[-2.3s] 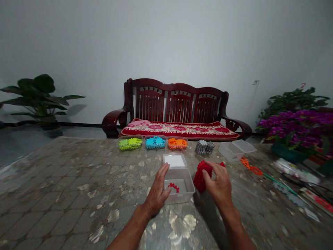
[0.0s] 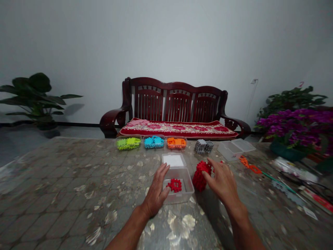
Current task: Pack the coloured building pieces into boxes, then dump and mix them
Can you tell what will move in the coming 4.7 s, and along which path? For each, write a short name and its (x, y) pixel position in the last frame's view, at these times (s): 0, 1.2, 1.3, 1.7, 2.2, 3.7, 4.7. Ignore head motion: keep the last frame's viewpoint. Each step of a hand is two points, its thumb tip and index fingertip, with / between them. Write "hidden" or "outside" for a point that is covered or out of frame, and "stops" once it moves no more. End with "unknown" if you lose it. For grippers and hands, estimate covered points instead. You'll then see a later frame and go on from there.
red gear piece: (203, 167) (174, 184) (174, 184) (174, 184) hidden hidden hidden
red gear piece: hidden (203, 167) (203, 168) (203, 168) (186, 177) hidden hidden
red gear piece: hidden hidden hidden hidden hidden (185, 176) (178, 184)
right hand: (206, 171)/(207, 159) (201, 169)/(199, 159) (203, 169)/(204, 158) (204, 171)/(207, 160) (191, 182)/(186, 167) (191, 182)/(187, 163) (206, 176)/(206, 162)

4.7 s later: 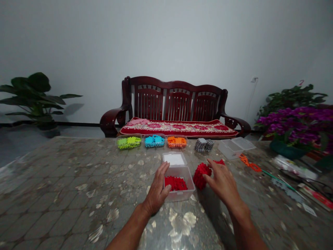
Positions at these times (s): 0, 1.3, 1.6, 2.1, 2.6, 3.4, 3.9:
red gear piece: (204, 169) (180, 183) hidden hidden hidden hidden hidden
red gear piece: hidden (203, 170) (203, 170) (186, 176) (180, 181) hidden hidden
red gear piece: hidden hidden hidden hidden (202, 171) (190, 174) (179, 181)
right hand: (206, 174)/(207, 160) (205, 169)/(206, 159) (205, 174)/(207, 161) (191, 181)/(185, 165) (202, 173)/(198, 164) (193, 179)/(190, 164) (190, 176)/(184, 165)

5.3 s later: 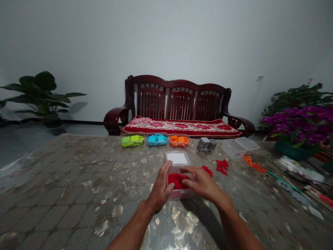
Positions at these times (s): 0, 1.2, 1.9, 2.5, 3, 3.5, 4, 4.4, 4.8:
red gear piece: hidden hidden hidden hidden hidden (203, 172) (205, 172) (203, 168) (184, 177)
right hand: (185, 181)/(179, 169) (193, 183)/(185, 165) (199, 176)/(193, 171) (191, 177)/(184, 177) (191, 170)/(184, 169) (208, 172)/(208, 165) (208, 177)/(208, 167) (204, 174)/(204, 161) (189, 180)/(184, 169)

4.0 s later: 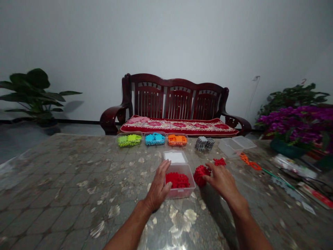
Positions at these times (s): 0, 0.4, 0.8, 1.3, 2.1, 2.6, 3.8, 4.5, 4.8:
red gear piece: (202, 171) (200, 167) (181, 176) (182, 177) hidden hidden hidden hidden hidden
red gear piece: hidden hidden hidden (201, 171) (181, 173) (181, 177) hidden hidden hidden
right hand: (206, 175)/(206, 166) (202, 172)/(202, 160) (187, 179)/(182, 168) (202, 176)/(202, 166) (186, 179)/(181, 167) (196, 172)/(193, 163) (183, 174)/(177, 163) (202, 178)/(202, 165) (203, 177)/(203, 164)

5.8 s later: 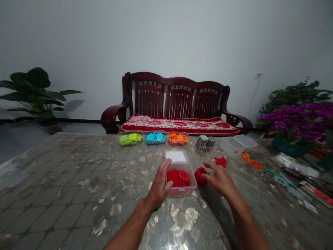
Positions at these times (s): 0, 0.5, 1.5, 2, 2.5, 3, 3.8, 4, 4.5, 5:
red gear piece: (201, 173) (201, 173) (190, 171) (183, 176) stops
bunch of small red building pieces: (221, 162) (221, 162) (221, 162) (221, 162) (221, 162) (221, 162) (220, 164) (219, 163) (214, 165) (210, 165)
right hand: (204, 173)/(202, 164) (206, 178)/(205, 167) (195, 178)/(188, 164) (193, 179)/(185, 173) (192, 178)/(185, 176) (190, 177)/(184, 177) (223, 167)/(217, 157) (223, 165)/(218, 159) (218, 167)/(210, 157) (211, 164)/(205, 160)

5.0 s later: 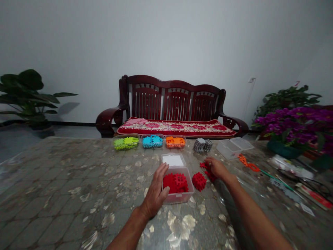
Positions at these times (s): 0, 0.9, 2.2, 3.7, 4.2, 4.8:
right hand: (209, 168)/(203, 164) (185, 177)/(177, 174) (212, 179)/(208, 177) (183, 183)/(183, 188) (187, 182)/(182, 182) (197, 171)/(192, 171)

